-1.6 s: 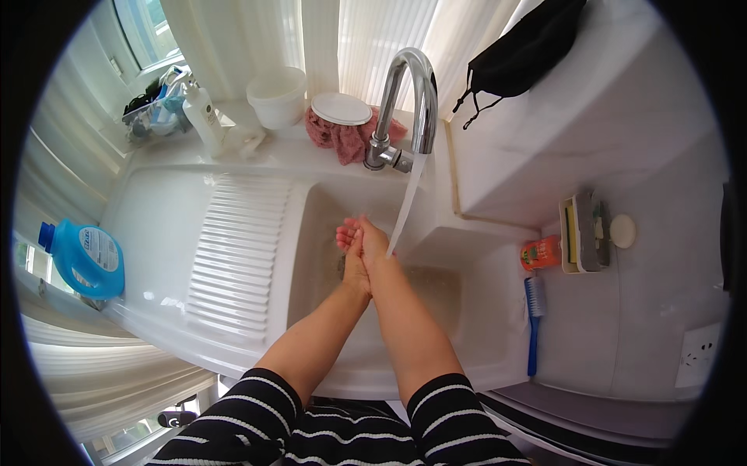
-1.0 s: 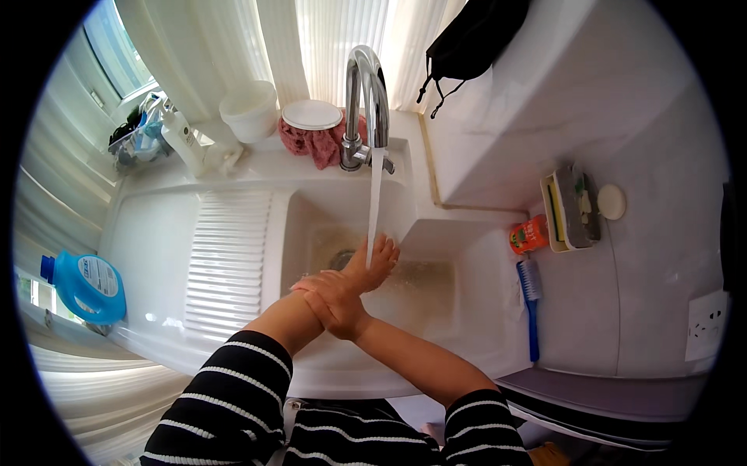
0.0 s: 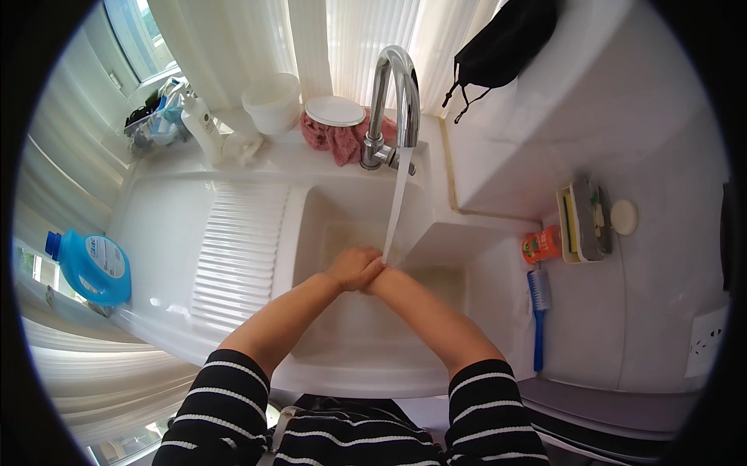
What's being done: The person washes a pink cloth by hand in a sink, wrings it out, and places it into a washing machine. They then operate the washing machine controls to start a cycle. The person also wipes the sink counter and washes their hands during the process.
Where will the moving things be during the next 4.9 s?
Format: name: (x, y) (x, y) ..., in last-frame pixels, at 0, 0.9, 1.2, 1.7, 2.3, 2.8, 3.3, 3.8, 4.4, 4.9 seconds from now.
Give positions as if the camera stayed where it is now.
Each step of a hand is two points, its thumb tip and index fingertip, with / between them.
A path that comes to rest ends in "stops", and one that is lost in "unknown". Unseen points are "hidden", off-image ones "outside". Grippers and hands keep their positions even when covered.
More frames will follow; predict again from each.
round white lid: (334, 111) (334, 111) (334, 111) (334, 111) (334, 111) (334, 111) (341, 111) (273, 79) (265, 90) (272, 92)
left hand: (386, 260)/(384, 264) (385, 253)/(389, 259) (388, 249)/(392, 248) (362, 238)/(359, 244) (339, 181)/(362, 173) (337, 245)/(333, 243) (306, 226)/(309, 226) (289, 214)/(294, 215) (254, 129)/(256, 133) (257, 98)/(260, 107)
right hand: (345, 280)/(341, 274) (379, 270)/(384, 265) (377, 250)/(383, 246) (419, 160)/(410, 166) (494, 135)/(472, 132) (353, 220)/(358, 216) (367, 122)/(359, 126) (285, 104)/(287, 101) (279, 91)/(285, 79) (287, 97)/(295, 87)

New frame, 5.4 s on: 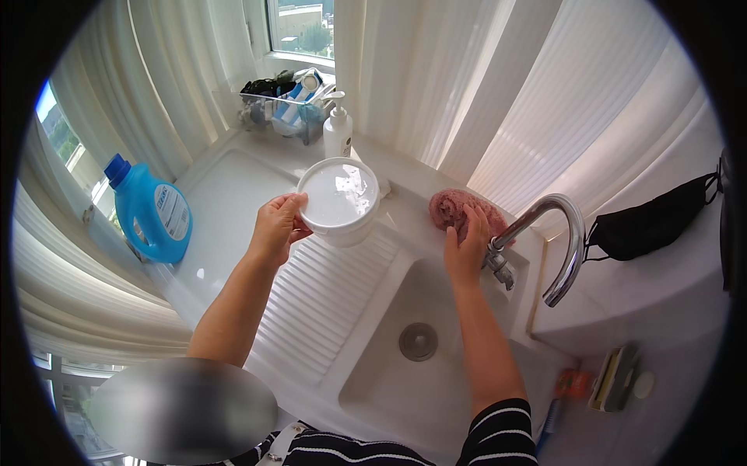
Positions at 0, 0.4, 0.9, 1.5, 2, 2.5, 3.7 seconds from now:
pink cloth: (461, 213) (456, 214) (428, 308) (449, 347) (457, 343) (452, 338) (417, 364)
round white lid: (337, 193) (218, 198) (205, 203) stops
white plastic tub: (342, 217) (227, 213) (214, 216) stops
left hand: (303, 193)/(306, 197) (201, 214)/(206, 220) (288, 270)/(272, 246) (443, 325)/(450, 322) (458, 345)/(464, 329) (452, 336)/(455, 325) (430, 348)/(424, 346)
right hand: (454, 227)/(467, 207) (441, 229)/(453, 205) (435, 312)/(440, 288) (501, 274)/(511, 261) (475, 323)/(449, 323) (463, 324)/(463, 320) (436, 339)/(422, 338)

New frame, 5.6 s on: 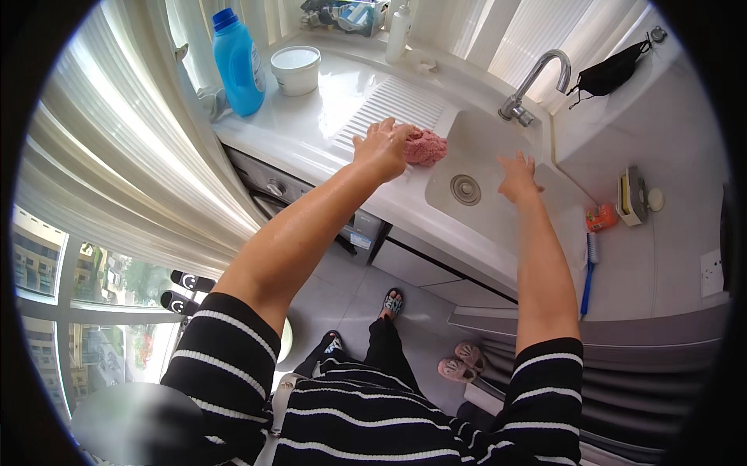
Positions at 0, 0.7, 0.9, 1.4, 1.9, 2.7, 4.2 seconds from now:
gray cabinet door with black trim: (414, 266) (414, 266) (414, 266) (404, 273) (361, 281) (355, 271) (355, 271)
left hand: (425, 153)/(412, 130) (422, 282)/(430, 252) (396, 305)/(393, 280) (344, 348)/(341, 330) (352, 342)/(343, 323) (386, 291)/(387, 281) (433, 242)/(436, 235)
right hand: (493, 170)/(502, 155) (475, 286)/(488, 268) (432, 320)/(435, 299) (432, 285)/(442, 272) (345, 293)/(356, 301) (422, 250)/(435, 242) (471, 180)/(478, 174)

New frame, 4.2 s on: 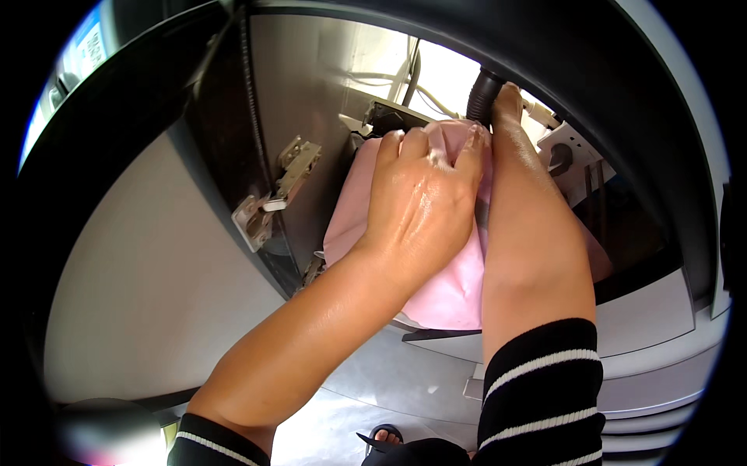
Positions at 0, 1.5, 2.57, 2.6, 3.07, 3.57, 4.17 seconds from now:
gray cabinet door with black trim: (134, 268) (134, 268) (134, 268) (134, 268) (134, 268) (134, 268) (284, 351)
pink bag with gray straps: (426, 233) (429, 241) (432, 242) (432, 241) (443, 246) stops
left hand: (463, 173)/(475, 140) (439, 161)/(478, 133) (445, 162)/(477, 137) (447, 160)/(475, 137) (362, 313)/(408, 295) unknown
right hand: (501, 80)/(512, 73) (492, 81)/(498, 71) (515, 98)/(516, 93) (515, 101)/(517, 95) (454, 167)/(475, 128) (135, 369)/(131, 291) unknown

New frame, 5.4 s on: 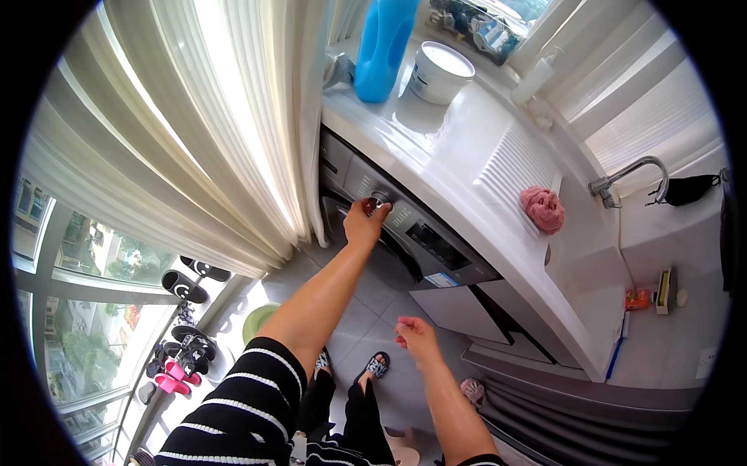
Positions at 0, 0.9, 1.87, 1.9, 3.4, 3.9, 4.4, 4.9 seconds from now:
left hand: (390, 206)/(365, 201) (442, 297)/(434, 258) (450, 294)/(432, 253) (450, 294)/(432, 254) (450, 298)/(434, 256) (447, 303)/(435, 261) (399, 247)/(383, 230) (380, 278)/(369, 245)
right hand: (398, 325)/(398, 320) (547, 249)/(566, 241) (538, 240)/(556, 235) (538, 241)/(556, 235) unknown

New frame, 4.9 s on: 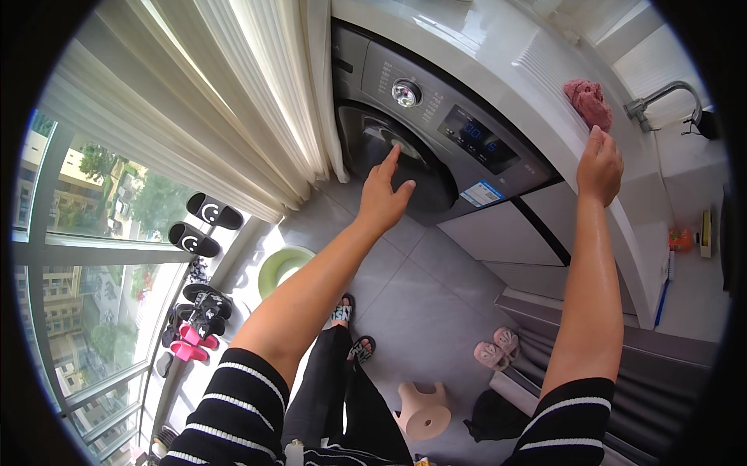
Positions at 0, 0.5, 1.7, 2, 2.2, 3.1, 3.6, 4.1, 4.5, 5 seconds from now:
left hand: (409, 184)/(394, 146) (397, 128)/(378, 105) (416, 99)/(387, 92) (419, 102)/(389, 92) (417, 104)/(389, 91) (414, 108)/(393, 84) (408, 88)/(398, 100) (414, 88)/(402, 101) (415, 91)/(397, 99) (418, 95)/(389, 93)
right hand: (594, 130)/(602, 132) (390, 266)/(401, 247) (372, 296)/(382, 279) (369, 294)/(379, 277) (372, 296)/(381, 278) (371, 299)/(381, 284) stops

